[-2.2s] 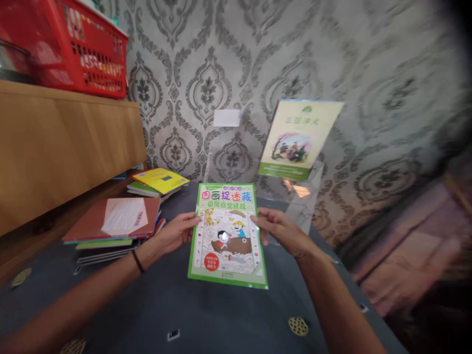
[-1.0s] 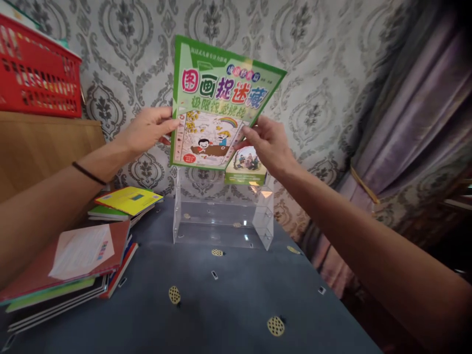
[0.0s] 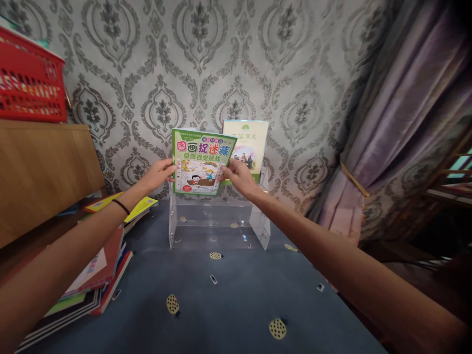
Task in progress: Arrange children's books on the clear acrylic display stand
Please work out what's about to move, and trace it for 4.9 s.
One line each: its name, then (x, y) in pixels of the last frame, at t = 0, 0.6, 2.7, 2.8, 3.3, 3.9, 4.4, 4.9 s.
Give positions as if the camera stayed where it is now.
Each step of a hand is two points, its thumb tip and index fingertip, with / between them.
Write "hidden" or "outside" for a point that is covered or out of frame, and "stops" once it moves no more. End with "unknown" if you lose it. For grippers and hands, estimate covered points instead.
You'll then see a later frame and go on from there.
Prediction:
green picture puzzle book: (201, 164) (196, 174) stops
brown picture puzzle book: (90, 267) (90, 267) (90, 267) (90, 267) (90, 267) (21, 277) (21, 289) (44, 311)
left hand: (181, 168)/(181, 169) (174, 175)/(169, 179) (167, 182)/(170, 176) (161, 185)/(165, 178) (90, 228)/(97, 225) (104, 283)/(106, 255) (103, 295)/(109, 269) (91, 331)/(119, 292)

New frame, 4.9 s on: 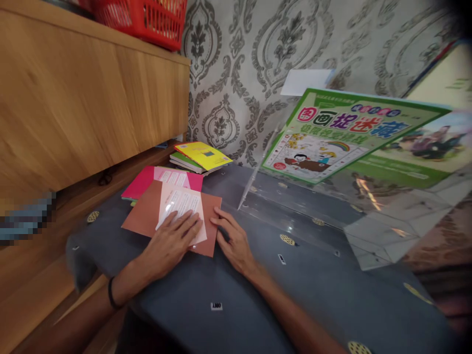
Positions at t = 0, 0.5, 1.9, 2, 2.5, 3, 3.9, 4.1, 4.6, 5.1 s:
green picture puzzle book: (328, 143) (328, 143) (328, 143) (328, 143) (328, 143) (328, 143) (335, 143) (365, 151) (398, 163) (395, 158)
brown picture puzzle book: (174, 214) (203, 236) (240, 273) (239, 269) (231, 271) stops
left hand: (183, 238)/(203, 224) (178, 247)/(203, 229) (232, 260)/(244, 241) (235, 260)/(246, 241) (238, 259)/(243, 243) (233, 257)/(242, 245) (304, 136)/(293, 143) (329, 143)/(321, 151) (322, 158)/(332, 151) (231, 227)/(239, 220)
right hand: (218, 230)/(207, 221) (250, 253)/(237, 242) (299, 311)/(276, 287) (303, 312)/(275, 288) (262, 267)/(255, 257) (241, 261)/(240, 239) (382, 153)/(375, 152) (425, 160)/(421, 164) (452, 174)/(444, 170) (359, 217)/(348, 206)

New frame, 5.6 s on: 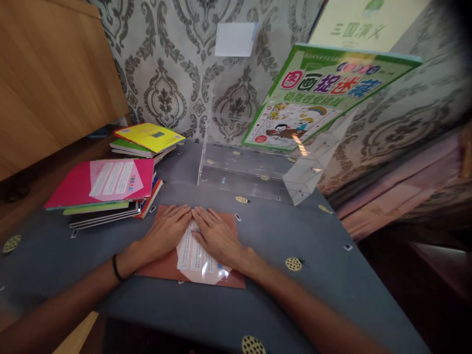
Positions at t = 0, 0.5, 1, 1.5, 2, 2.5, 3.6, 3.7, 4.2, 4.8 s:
brown picture puzzle book: (193, 243) (193, 243) (193, 243) (193, 243) (196, 242) (200, 232) (205, 233) (206, 232) (204, 234) (202, 237)
left hand: (185, 224)/(194, 216) (174, 223)/(180, 211) (175, 261)/(183, 236) (185, 286)/(188, 246) (179, 274)/(188, 259) (175, 247)/(179, 252) (180, 225)/(177, 228) (180, 224)/(178, 229) (178, 224)/(178, 230) (178, 228)/(176, 240)
right hand: (192, 232)/(189, 211) (197, 233)/(193, 214) (217, 234)/(211, 217) (207, 268)/(198, 242) (222, 253)/(208, 251) (248, 245)/(224, 234) (232, 239)/(226, 233) (231, 238)/(226, 234) (230, 239)/(225, 234) (228, 240)/(222, 236)

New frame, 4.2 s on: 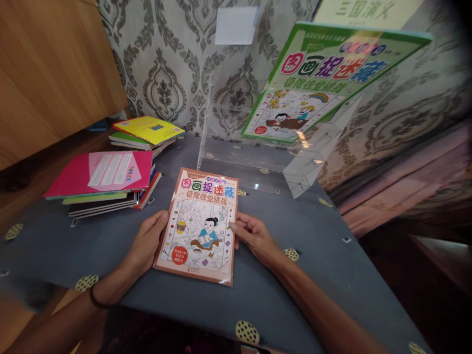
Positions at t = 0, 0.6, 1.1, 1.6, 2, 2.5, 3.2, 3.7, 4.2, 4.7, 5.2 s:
brown picture puzzle book: (201, 223) (199, 226) (196, 234) stops
left hand: (175, 213)/(176, 219) (174, 216)/(173, 229) (168, 220)/(161, 232) (177, 202)/(181, 201) (175, 204)/(182, 199) (177, 203)/(183, 197) (178, 203)/(182, 197) (207, 223)/(214, 208) (221, 225)/(226, 216) (223, 232)/(228, 221) (223, 241)/(230, 231)
right hand: (227, 228)/(222, 224) (224, 228)/(219, 226) (220, 230)/(222, 228) (221, 219)/(223, 225) (168, 218)/(174, 191) (187, 213)/(186, 195) (224, 206)/(216, 197) (230, 202)/(221, 192) (233, 201)/(223, 191) (231, 203)/(220, 195) (227, 210)/(219, 198)

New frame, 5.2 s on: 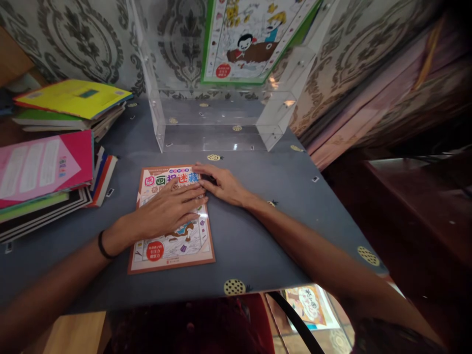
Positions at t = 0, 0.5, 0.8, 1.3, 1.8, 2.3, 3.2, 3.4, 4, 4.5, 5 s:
left hand: (199, 216)/(207, 202) (198, 239)/(212, 227) (201, 254)/(214, 243) (196, 266)/(216, 258) (142, 182)/(155, 170) (140, 188)/(157, 176) (141, 188)/(157, 175) (141, 188)/(157, 176) (147, 191)/(155, 180) stops
right hand: (199, 181)/(189, 171) (196, 185)/(188, 172) (196, 185)/(187, 172) (196, 185)/(186, 173) (171, 198)/(160, 192) (138, 247)/(128, 231) (151, 287)/(129, 274) (161, 290)/(141, 270) (167, 256)/(150, 252) (141, 200)/(144, 172) (166, 191)/(168, 172)

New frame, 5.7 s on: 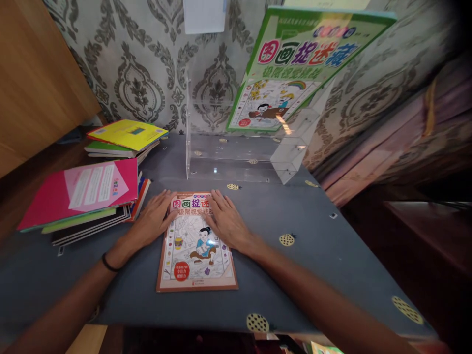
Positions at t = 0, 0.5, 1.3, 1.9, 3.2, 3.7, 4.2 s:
brown picture puzzle book: (196, 239) (195, 240) (200, 227) stops
left hand: (176, 211)/(176, 194) (183, 220)/(184, 207) (193, 254)/(211, 240) (167, 229)/(173, 218) (168, 230)/(174, 215) (221, 248)/(228, 226) (229, 258)/(235, 234)
right hand: (201, 214)/(205, 198) (202, 213)/(206, 195) (233, 185)/(225, 186) (154, 230)/(152, 210) (211, 221)/(209, 199) (237, 200)/(223, 189) (225, 214)/(216, 198)

